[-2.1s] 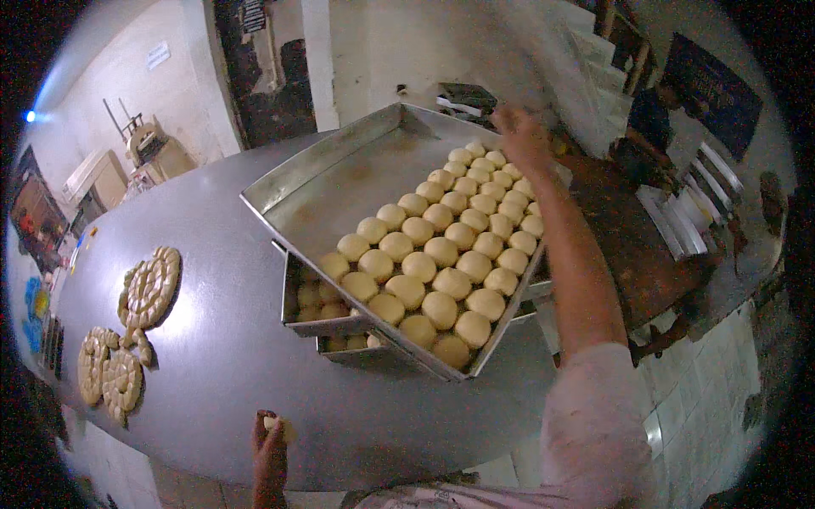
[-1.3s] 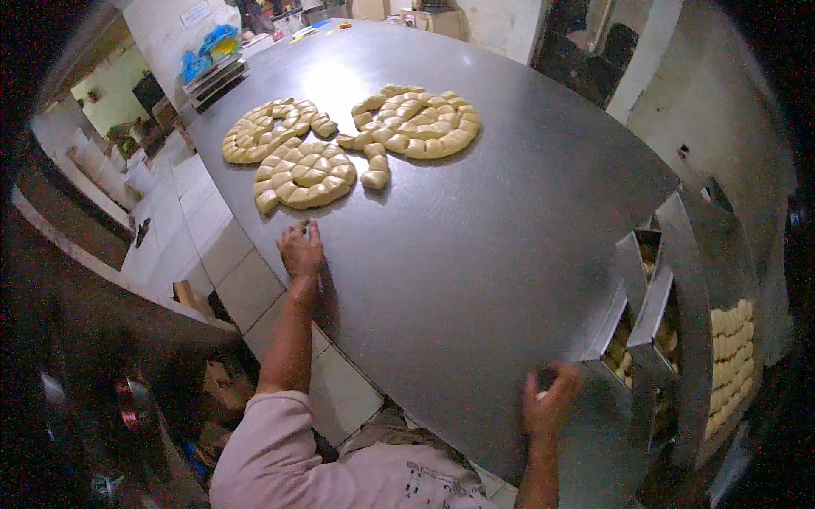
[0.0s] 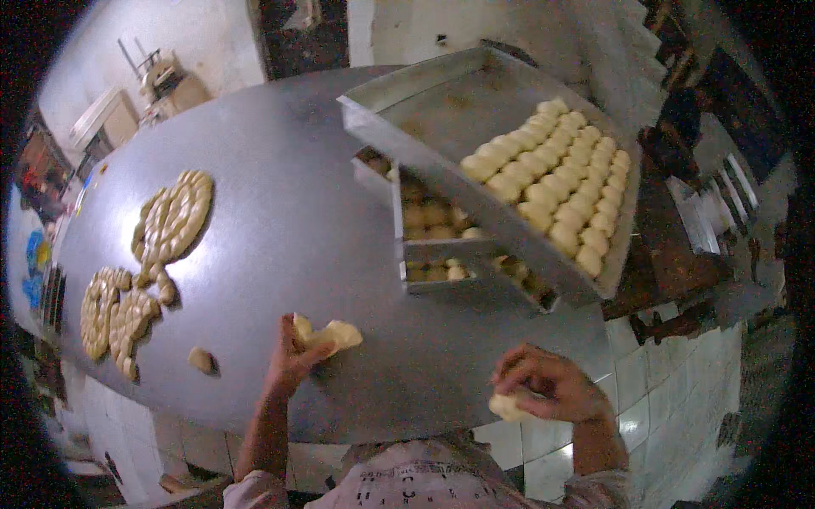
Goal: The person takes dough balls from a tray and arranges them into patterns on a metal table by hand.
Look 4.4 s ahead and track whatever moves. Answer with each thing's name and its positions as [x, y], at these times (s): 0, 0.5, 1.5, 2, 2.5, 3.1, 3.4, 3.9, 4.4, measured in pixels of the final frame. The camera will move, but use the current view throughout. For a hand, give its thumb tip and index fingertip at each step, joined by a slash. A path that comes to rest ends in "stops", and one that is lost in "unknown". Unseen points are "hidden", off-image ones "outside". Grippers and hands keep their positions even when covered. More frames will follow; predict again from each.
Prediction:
dough ball 1: [507, 406] [448, 168] stops
dough ball 2: [341, 336] [360, 343] [486, 370] [554, 320] [564, 351] [440, 152] stops
dough ball 3: [318, 340] [333, 354] [310, 361] [328, 346] [370, 345] [357, 351] [381, 370] [555, 334] [522, 354]
dough ball 4: [301, 328] [335, 343] [299, 346] [329, 338] [364, 333] [344, 366] [355, 382] [327, 352] [387, 341]
left hand: [323, 343]/[300, 314] [371, 355]/[338, 335] [313, 363]/[306, 338] [346, 359]/[339, 337] [384, 349]/[371, 329] [361, 369]/[346, 350] [365, 389]/[351, 367] [336, 346]/[326, 344] [393, 352]/[383, 334]
right hand: [521, 405]/[509, 388] [502, 64]/[500, 51] [488, 357]/[500, 343] [549, 316]/[559, 310] [564, 352]/[571, 338] [463, 109]/[458, 97] [445, 357]/[429, 311] [548, 331]/[566, 325] [524, 351]/[530, 340]

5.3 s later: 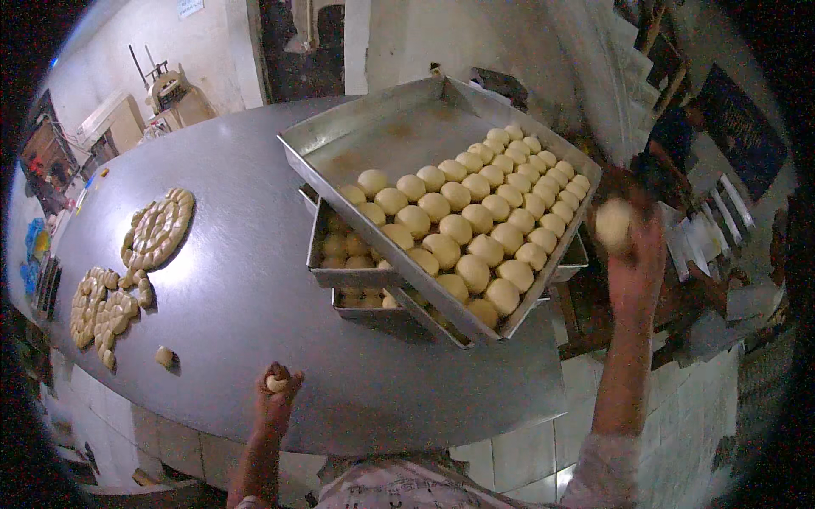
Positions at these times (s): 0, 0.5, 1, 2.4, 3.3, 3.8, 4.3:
dough ball 3: [614, 224] [407, 165] stops
dough ball 4: [276, 382] [312, 373] hidden [597, 260] hidden hidden [430, 153]
dough ball 5: [166, 356] [166, 356] [179, 346] [262, 364] [372, 389] [406, 363] [384, 372]
dough ball 6: hidden hidden hidden hidden [109, 343] [109, 343] [156, 355]
left hand: [295, 375]/[281, 375] [296, 382]/[304, 370] [184, 349]/[175, 336] [276, 366]/[263, 372] [205, 359]/[214, 353] [124, 334]/[117, 339] [147, 343]/[152, 334]
right hand: [615, 234]/[627, 199] [380, 192]/[378, 176] [519, 364]/[537, 356] [613, 255]/[614, 230] [355, 397]/[349, 376] [379, 358]/[388, 349] [374, 359]/[382, 353]

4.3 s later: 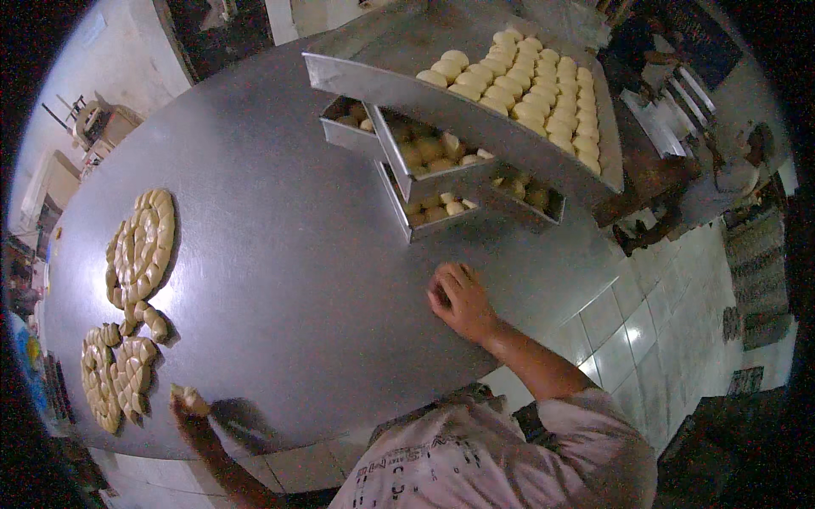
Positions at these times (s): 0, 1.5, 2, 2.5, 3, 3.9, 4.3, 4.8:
dough ball 5: [443, 293] [466, 49] stops
dough ball 6: [195, 403] [510, 311] [548, 279] [529, 240] [599, 228] hidden hidden hidden
dough ball 7: [182, 396] [375, 319] [289, 326] [347, 307] [362, 307] [468, 288] [453, 289] [511, 277]
left hand: [178, 397]/[176, 382] [411, 325]/[407, 312] [329, 330]/[318, 317] [386, 298]/[378, 297] [405, 293]/[392, 298] [449, 326]/[446, 307] [163, 390]/[166, 393] [126, 361]/[128, 373]
right hand: [439, 280]/[446, 270] [496, 316]/[482, 294] [535, 269]/[546, 262] [529, 245]/[534, 240] [604, 229]/[600, 215] [470, 294]/[446, 288] [429, 304]/[425, 281] [489, 281]/[496, 271]

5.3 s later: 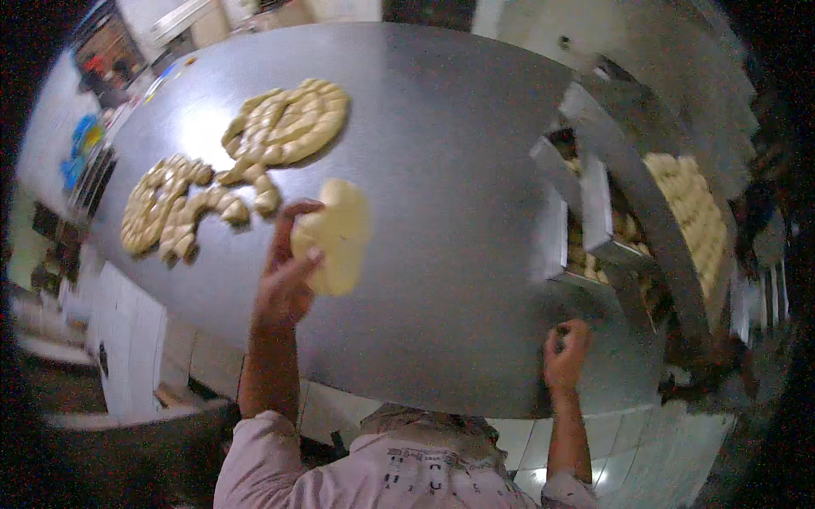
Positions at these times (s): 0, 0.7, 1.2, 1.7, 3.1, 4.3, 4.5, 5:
dough ball 7: [562, 337] [741, 327] [687, 166] stops
dough ball 8: hidden [258, 277] [427, 333] [590, 385] hidden hidden hidden hidden
dough ball 9: [334, 274] [436, 290] [436, 290] [436, 290] [660, 371] hidden hidden hidden
dough ball 10: hidden hidden hidden hidden [460, 279] [603, 378] [604, 375] [606, 366]
dough ball 11: [346, 223] [473, 286] [473, 286] [473, 286] [466, 281] [457, 285] [459, 281] [490, 323]
dough ball 12: [315, 229] [467, 268] [467, 268] [467, 268] [475, 268] [454, 268] [464, 267] [498, 303]
left hand: [325, 249]/[316, 202] [271, 265]/[266, 265] [446, 327]/[427, 308] [490, 343]/[492, 320] [470, 292]/[457, 271] [438, 262]/[436, 253] [448, 258]/[447, 243] [500, 307]/[493, 293]
right hand: [556, 334]/[565, 325] [746, 329]/[755, 301] [721, 135]/[718, 129] [583, 389]/[584, 374] [643, 375]/[651, 363] [597, 373]/[605, 359] [597, 343]/[609, 333] [606, 354]/[619, 346]

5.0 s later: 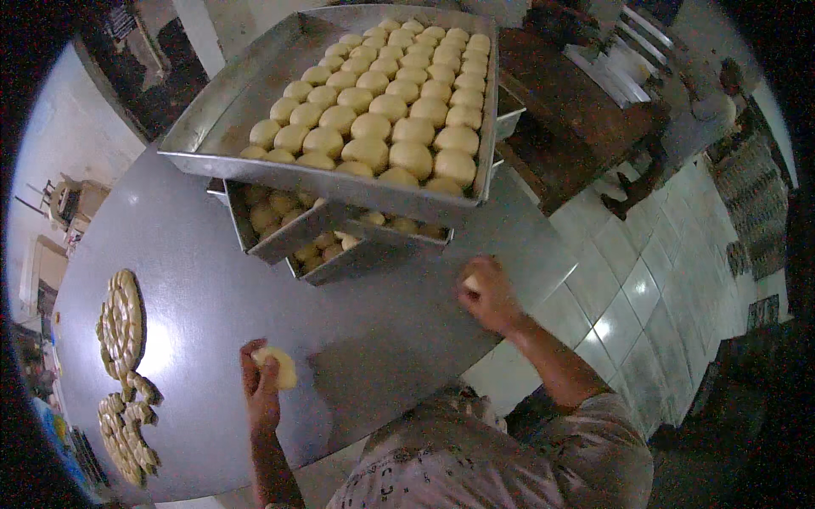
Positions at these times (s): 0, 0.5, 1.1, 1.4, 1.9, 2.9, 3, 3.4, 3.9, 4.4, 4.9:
dough ball 10: [472, 282] [554, 94] hidden hidden hidden hidden hidden hidden hidden hidden hidden
dough ball 11: [281, 372] [291, 347] [295, 347] [297, 357] [296, 344] [444, 313] [466, 307] [477, 270] [479, 249] hidden hidden
dough ball 12: [265, 358] [285, 346] [289, 348] [291, 359] [291, 344] [272, 381] [243, 392] [262, 353] [267, 339] [295, 381] [341, 349]
left hand: [275, 355]/[266, 347] [295, 335]/[287, 345] [299, 332]/[289, 343] [297, 346]/[289, 354] [300, 334]/[293, 339] [266, 373]/[264, 373] [252, 380]/[244, 377] [269, 354]/[265, 349] [250, 327]/[253, 324] [305, 370]/[296, 379] [333, 366]/[332, 350]
right hand: [461, 272]/[468, 253] [558, 90]/[547, 74] [366, 8]/[360, 9] [393, 27]/[378, 35] [394, 3]/outside [458, 270]/[469, 252] [456, 289]/[467, 270] [465, 263]/[476, 249] [468, 258]/[470, 234] unknown

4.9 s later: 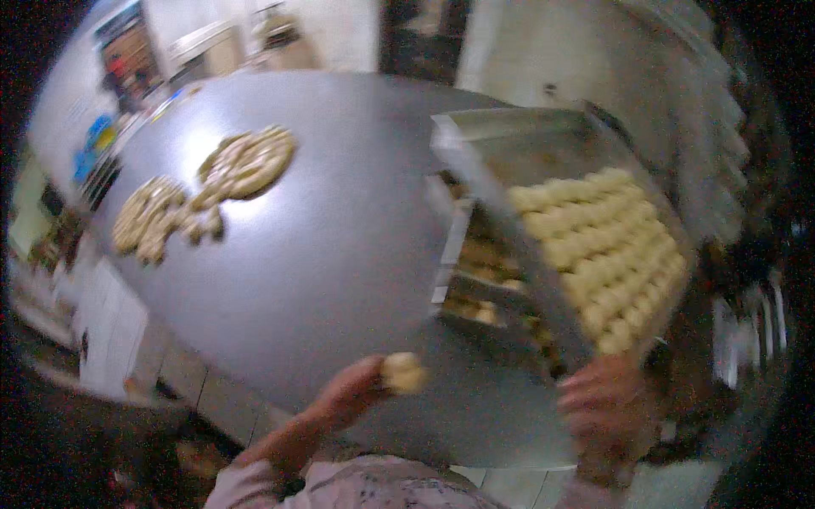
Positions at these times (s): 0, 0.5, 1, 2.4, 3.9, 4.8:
dough ball 12: [402, 373] [425, 382] [429, 396] hidden [509, 184] [509, 184]
dough ball 13: hidden [216, 223] [220, 216] [321, 339] [544, 401] [694, 119]
dough ball 14: hidden [216, 210] [215, 202] [295, 334] [315, 324] [330, 350]
left hand: [399, 384]/[404, 370] [212, 240]/[206, 233] [233, 220]/[221, 205] [306, 345]/[299, 319] [329, 330]/[316, 322] [347, 353]/[333, 348]
right hand: [582, 365]/[582, 314] [418, 360]/[429, 345] [418, 378]/[431, 378] [528, 141]/[527, 131] [537, 393]/[547, 396] [689, 141]/[698, 120]

